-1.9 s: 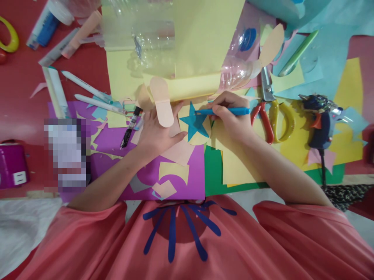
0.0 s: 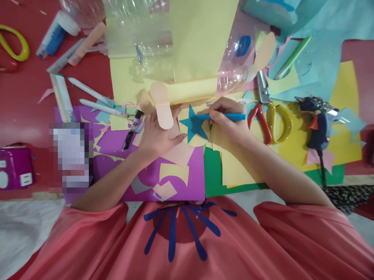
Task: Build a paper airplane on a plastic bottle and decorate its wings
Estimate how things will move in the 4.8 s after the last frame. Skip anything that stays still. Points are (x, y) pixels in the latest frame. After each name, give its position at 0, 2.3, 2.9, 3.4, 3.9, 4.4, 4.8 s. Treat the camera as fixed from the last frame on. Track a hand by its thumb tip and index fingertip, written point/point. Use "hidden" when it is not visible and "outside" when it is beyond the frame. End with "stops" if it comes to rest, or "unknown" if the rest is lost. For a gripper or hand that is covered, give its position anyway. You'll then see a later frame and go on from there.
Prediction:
blue marker: (222, 117) hidden (277, 44) (248, 52) (302, 33) (231, 118) (230, 121)
plastic bottle airplane with yellow paper wings: (194, 88) (173, 54) (201, 91) (194, 79) (193, 78) (194, 88) (195, 89)
left hand: (182, 133)/(180, 107) (171, 124)/(152, 80) (169, 121)/(171, 97) (165, 122)/(174, 107) (175, 127)/(181, 107) (172, 135)/(186, 112) (181, 136)/(185, 111)

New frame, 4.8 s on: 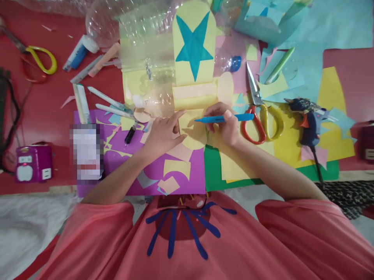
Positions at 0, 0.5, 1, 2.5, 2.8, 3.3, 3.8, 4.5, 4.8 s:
blue marker: (224, 118) (225, 115) (210, 121) (212, 124) (218, 123) (224, 120) (255, 113) (230, 127) (228, 127)
right hand: (225, 109)/(207, 119) (222, 106)/(208, 117) (194, 122)/(195, 123) (198, 124)/(200, 128) (206, 123)/(210, 128) (212, 120)/(219, 126) (227, 108)/(230, 121) (215, 124)/(214, 127) (214, 125)/(212, 126)

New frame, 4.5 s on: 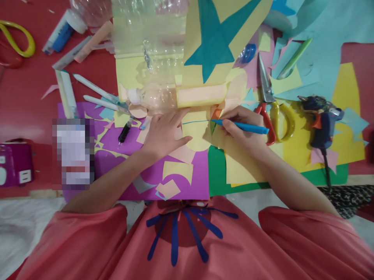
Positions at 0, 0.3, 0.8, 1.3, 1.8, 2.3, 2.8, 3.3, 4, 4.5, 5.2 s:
blue marker: (240, 126) (236, 126) (234, 131) (225, 142) (218, 152) (216, 156) (226, 138) (219, 124) (218, 124) (217, 126) (218, 132)
right hand: (222, 123)/(221, 126) (221, 124)/(218, 125) (216, 127)/(216, 130) (207, 139)/(209, 143) (201, 149)/(201, 153) (199, 154)/(198, 156) (209, 138)/(206, 136) (209, 128)/(202, 118) (208, 127)/(203, 118) (209, 128)/(202, 122) (209, 133)/(202, 132)

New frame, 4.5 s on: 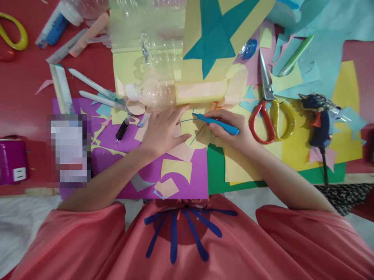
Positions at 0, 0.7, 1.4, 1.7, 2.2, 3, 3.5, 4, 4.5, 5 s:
blue marker: (217, 124) (217, 130) (216, 138) (216, 142) (216, 142) (221, 118) (219, 117) (223, 121) (230, 124) (236, 128)
left hand: (186, 133)/(188, 109) (186, 133)/(188, 108) (181, 128)/(188, 108) stops
right hand: (208, 126)/(201, 119) (208, 130)/(201, 129) (207, 140)/(200, 142) (207, 144)/(200, 147) (207, 145)/(199, 147) (213, 120)/(206, 114) (212, 120)/(204, 113) (215, 120)/(207, 121) (224, 118)/(219, 128) (228, 123)/(224, 135)

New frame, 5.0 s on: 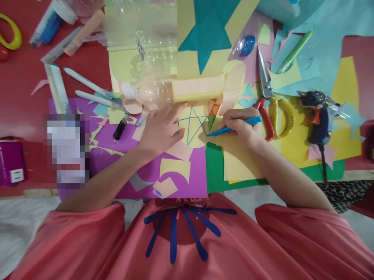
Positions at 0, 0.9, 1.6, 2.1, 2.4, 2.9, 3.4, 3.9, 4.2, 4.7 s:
blue marker: (234, 127) (216, 125) (205, 126) (206, 127) (213, 130) (226, 134) (233, 135) (241, 129) (224, 115) (219, 111)
right hand: (226, 122)/(222, 133) (209, 126)/(204, 126) (196, 132)/(192, 125) (199, 132)/(193, 128) (204, 132)/(199, 132) (218, 130)/(218, 141) (225, 130)/(229, 142) (232, 126)/(230, 135) (219, 110)/(212, 114) (210, 111)/(208, 109)

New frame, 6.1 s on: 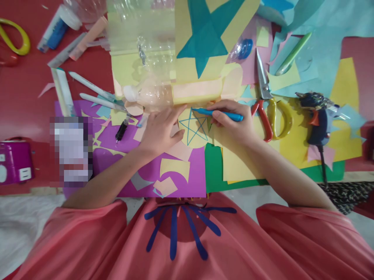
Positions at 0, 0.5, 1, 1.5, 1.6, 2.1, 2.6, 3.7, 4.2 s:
right hand: (210, 113)/(206, 112) (207, 116)/(204, 118) (211, 113)/(207, 113) (209, 117)/(205, 119) (209, 117)/(205, 120) (210, 112)/(207, 113) (210, 116)/(207, 118) (212, 115)/(209, 115) (213, 115)/(209, 115)

